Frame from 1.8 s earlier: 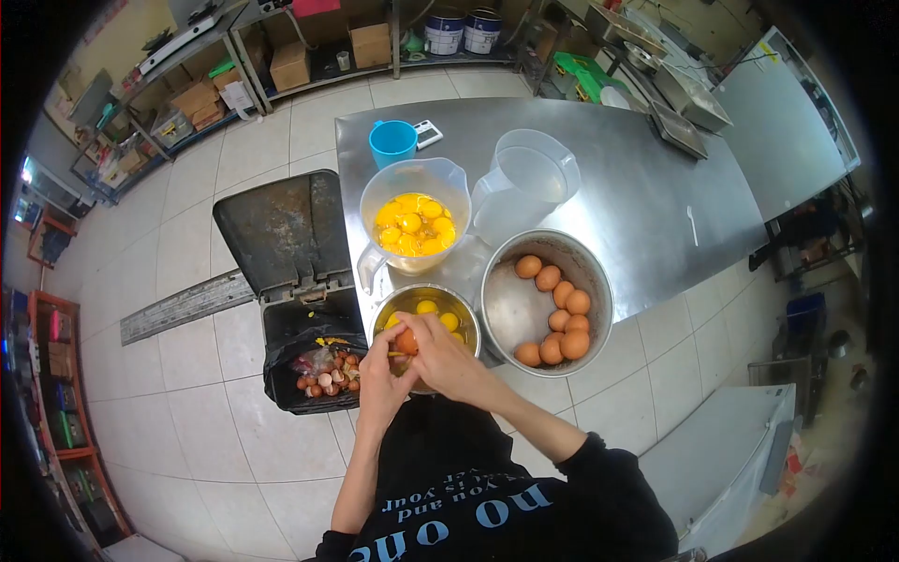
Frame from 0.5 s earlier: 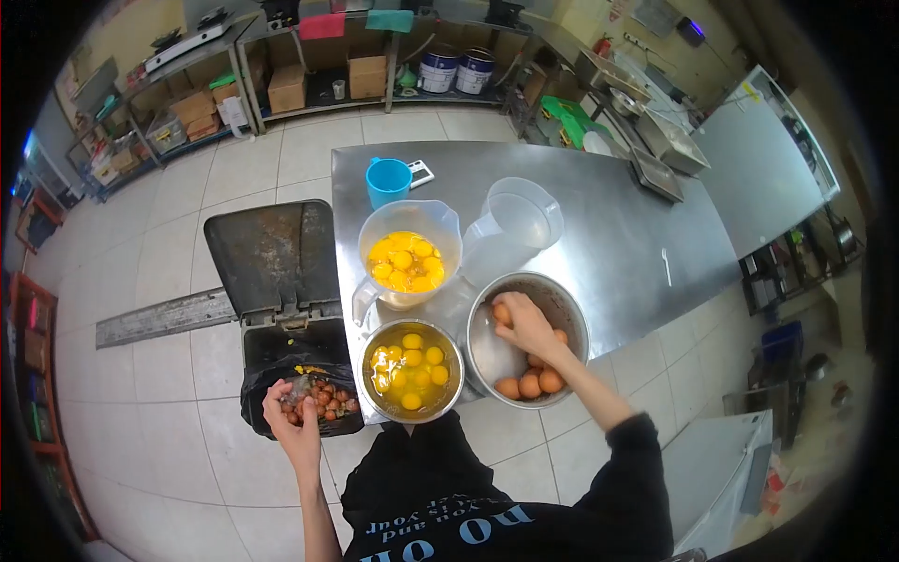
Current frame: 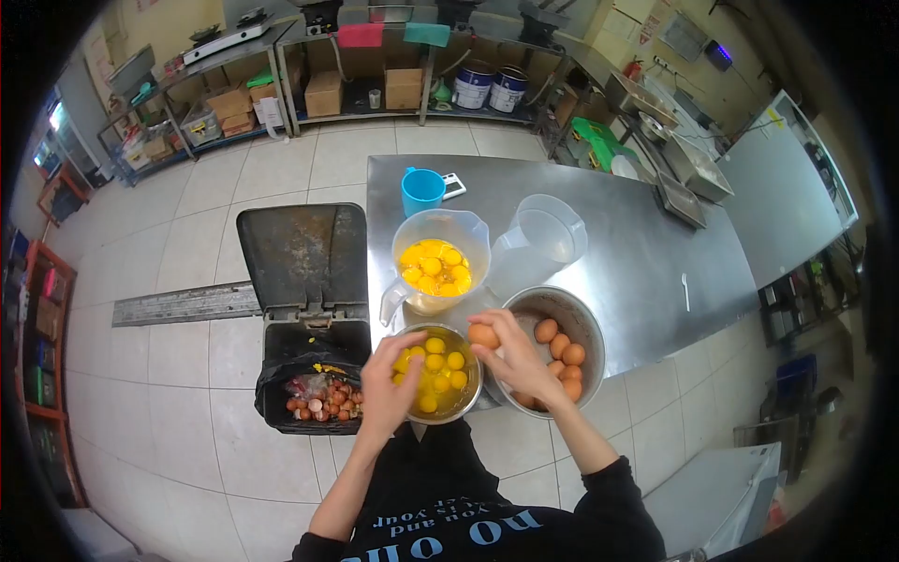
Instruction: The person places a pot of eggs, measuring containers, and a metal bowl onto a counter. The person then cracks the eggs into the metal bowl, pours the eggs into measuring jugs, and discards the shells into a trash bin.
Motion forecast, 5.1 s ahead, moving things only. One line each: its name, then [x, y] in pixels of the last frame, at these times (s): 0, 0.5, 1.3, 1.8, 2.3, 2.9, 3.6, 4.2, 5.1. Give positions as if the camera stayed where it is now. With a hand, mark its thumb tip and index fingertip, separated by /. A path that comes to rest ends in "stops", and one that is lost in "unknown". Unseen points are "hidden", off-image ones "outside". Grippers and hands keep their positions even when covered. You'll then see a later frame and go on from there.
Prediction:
small steel bowl: [434, 372] [434, 372] [434, 372] [427, 382] [551, 247] [584, 185] [563, 213] [523, 315] [436, 370]
brown egg: [483, 336] [452, 359] [340, 396] hidden hidden hidden hidden hidden hidden
left hand: [413, 355]/[415, 335] [448, 370]/[445, 339] [362, 403]/[341, 380] [262, 401]/[236, 394] [260, 390]/[238, 384] [263, 389]/[242, 384] [267, 394]/[243, 390] [377, 366]/[370, 329] [361, 363]/[349, 355]
right hand: [476, 344]/[471, 317] [455, 368]/[444, 336] [462, 415]/[471, 399] [453, 409]/[443, 414] [595, 288]/[576, 290] [616, 214]/[607, 207] [593, 241]/[620, 209] [548, 353]/[539, 365] [529, 327]/[525, 309]

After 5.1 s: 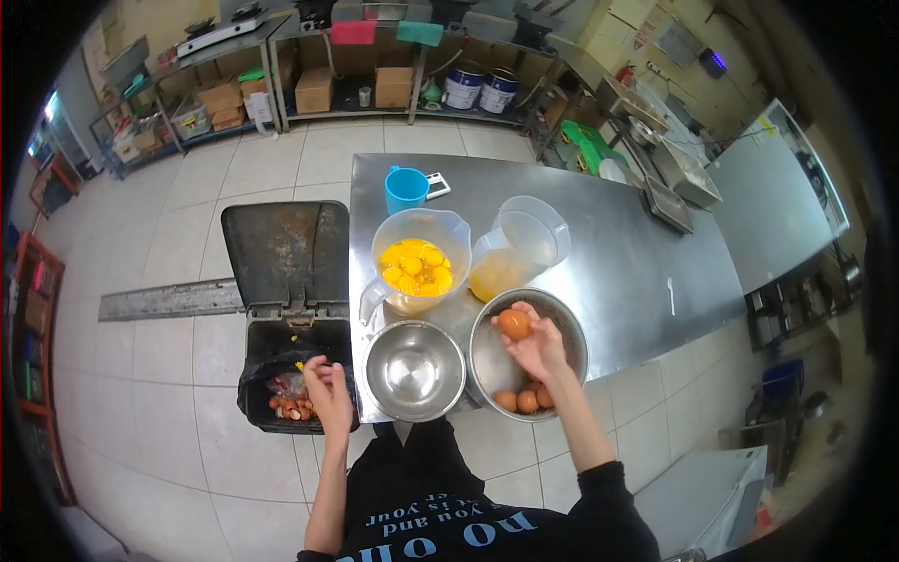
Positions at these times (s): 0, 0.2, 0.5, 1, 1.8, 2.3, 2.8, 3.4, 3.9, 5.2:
brown egg: [514, 323] [475, 327] [464, 327] [429, 358] [398, 362] hidden hidden hidden hidden hidden
brown egg: [546, 396] [546, 396] [546, 396] [546, 396] [546, 396] [542, 389] [465, 338] [421, 355] [400, 362] hidden
brown egg: [542, 347] [542, 347] [542, 347] [542, 347] [542, 347] [542, 347] [542, 347] [542, 347] [542, 347] [476, 332]
left hand: [340, 363]/[328, 354] [343, 357]/[332, 344] [421, 359]/[416, 332] [424, 373]/[417, 346] [409, 377]/[397, 345] [301, 393]/[270, 367] [327, 372]/[307, 350] [417, 371]/[414, 333] [400, 376]/[398, 340] [293, 372]/[273, 356]
right hand: [509, 329]/[505, 311] [469, 336]/[469, 313] [457, 335]/[456, 311] [431, 368]/[422, 341] [413, 378]/[401, 340] [543, 396]/[535, 377] [463, 344]/[460, 324] [424, 360]/[411, 333] [429, 383]/[409, 343] [470, 344]/[470, 316]

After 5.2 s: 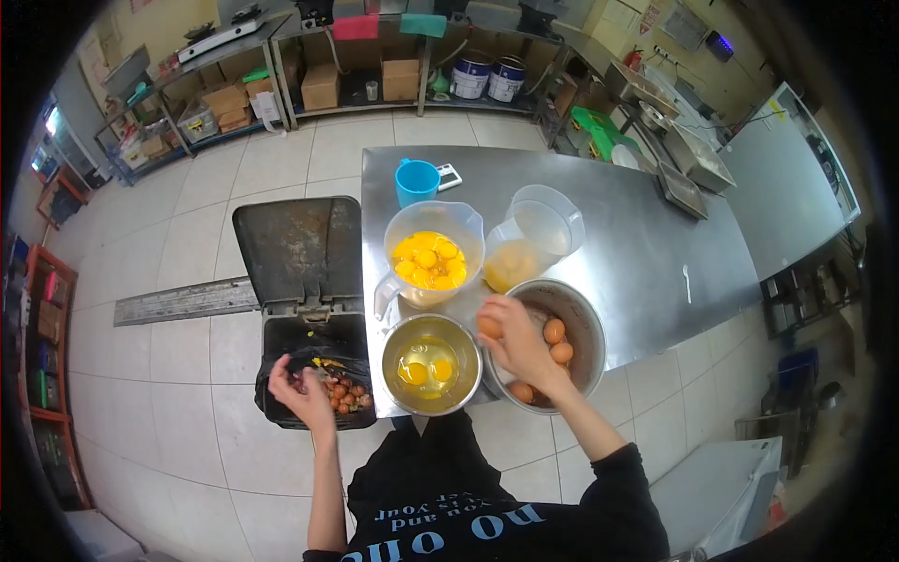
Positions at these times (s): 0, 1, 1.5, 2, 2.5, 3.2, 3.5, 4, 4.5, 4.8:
brown egg: [490, 325] [433, 355] [426, 355] [317, 395] hidden hidden hidden hidden hidden hidden
brown egg: [555, 362] [555, 362] [555, 362] [555, 362] [510, 325] [472, 319] [449, 343] [419, 352] [345, 377] hidden
brown egg: [553, 330] [553, 330] [553, 330] [553, 330] [553, 330] [553, 330] [553, 330] [553, 330] [532, 326] [519, 324]
left hand: [308, 369]/[288, 353] [439, 370]/[426, 340] [423, 366]/[417, 337] [336, 408]/[306, 380] [314, 388]/[293, 368] [420, 352]/[415, 322] [449, 360]/[444, 321] [422, 365]/[418, 336] [354, 380]/[337, 355] [305, 373]/[288, 358]
right hand: [484, 336]/[484, 309] [440, 366]/[426, 332] [454, 363]/[424, 334] [369, 395]/[342, 373] [506, 328]/[503, 311] [467, 328]/[464, 303] [453, 345]/[441, 323] [442, 363]/[420, 330] [541, 331]/[537, 312] [545, 327]/[547, 313]

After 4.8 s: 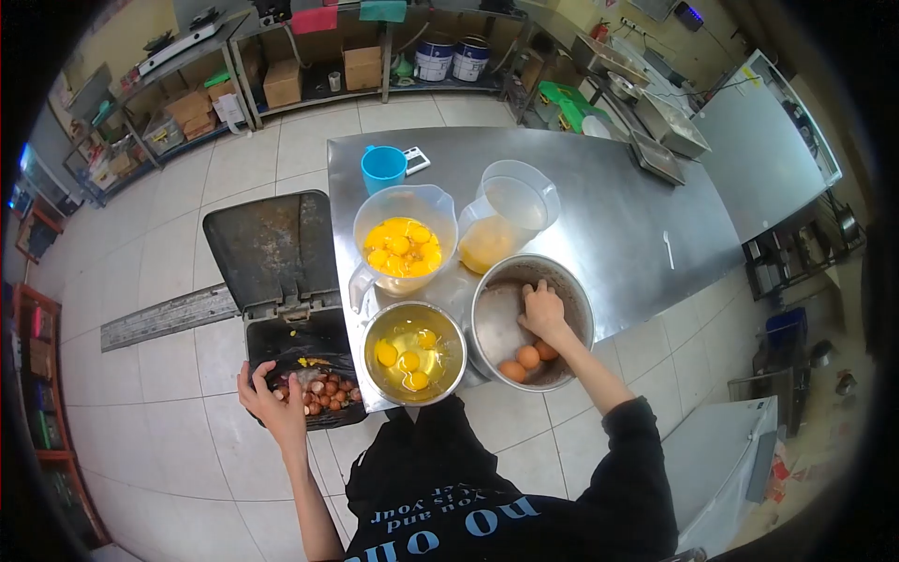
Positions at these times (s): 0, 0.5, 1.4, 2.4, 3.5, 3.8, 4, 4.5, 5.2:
brown egg: [503, 304] [477, 302] [408, 337] hidden hidden hidden hidden hidden hidden
brown egg: [546, 329] [546, 329] [546, 329] [545, 326] [438, 341] [417, 339] [410, 338] [409, 347] hidden
brown egg: [546, 348] [546, 348] [546, 348] [546, 348] [546, 348] [546, 348] [546, 348] [546, 348] [535, 306]
left hand: [288, 376]/[270, 363] [313, 361]/[301, 349] [414, 349]/[402, 321] [311, 394]/[283, 371] [435, 355]/[424, 320] [423, 350]/[411, 323] [419, 351]/[406, 327] [424, 367]/[402, 323] [308, 387]/[262, 362]
right hand: [527, 304]/[528, 289] [473, 310]/[467, 283] [420, 350]/[404, 314] [546, 322]/[534, 310] [438, 339]/[422, 320] [427, 350]/[410, 318] [420, 344]/[402, 317] [421, 364]/[401, 326] [525, 314]/[521, 297]

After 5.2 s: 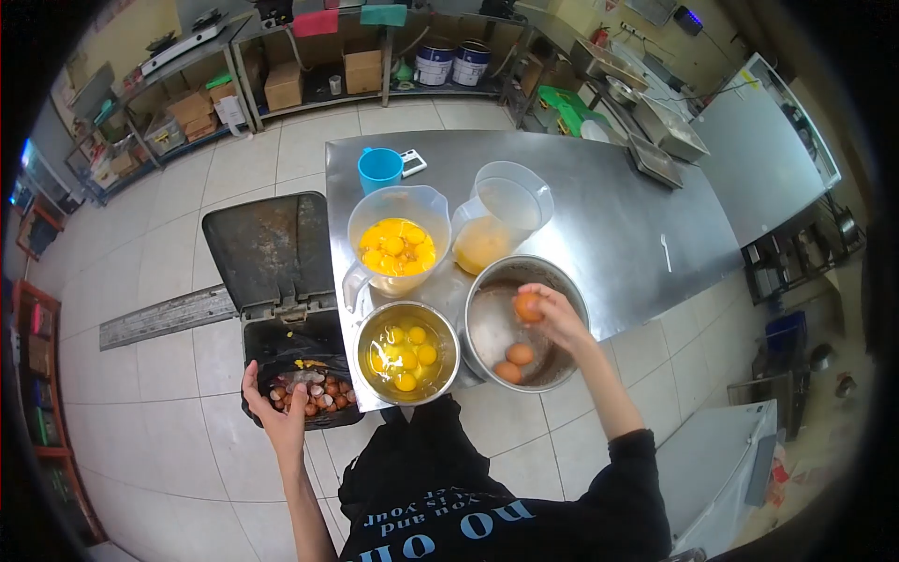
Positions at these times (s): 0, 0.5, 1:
brown egg: [528, 306] [452, 307] [421, 351]
left hand: [301, 384]/[256, 359] [381, 349]/[374, 319] [423, 360]/[411, 327]
right hand: [519, 315]/[515, 297] [447, 319]/[439, 292] [428, 359]/[411, 323]

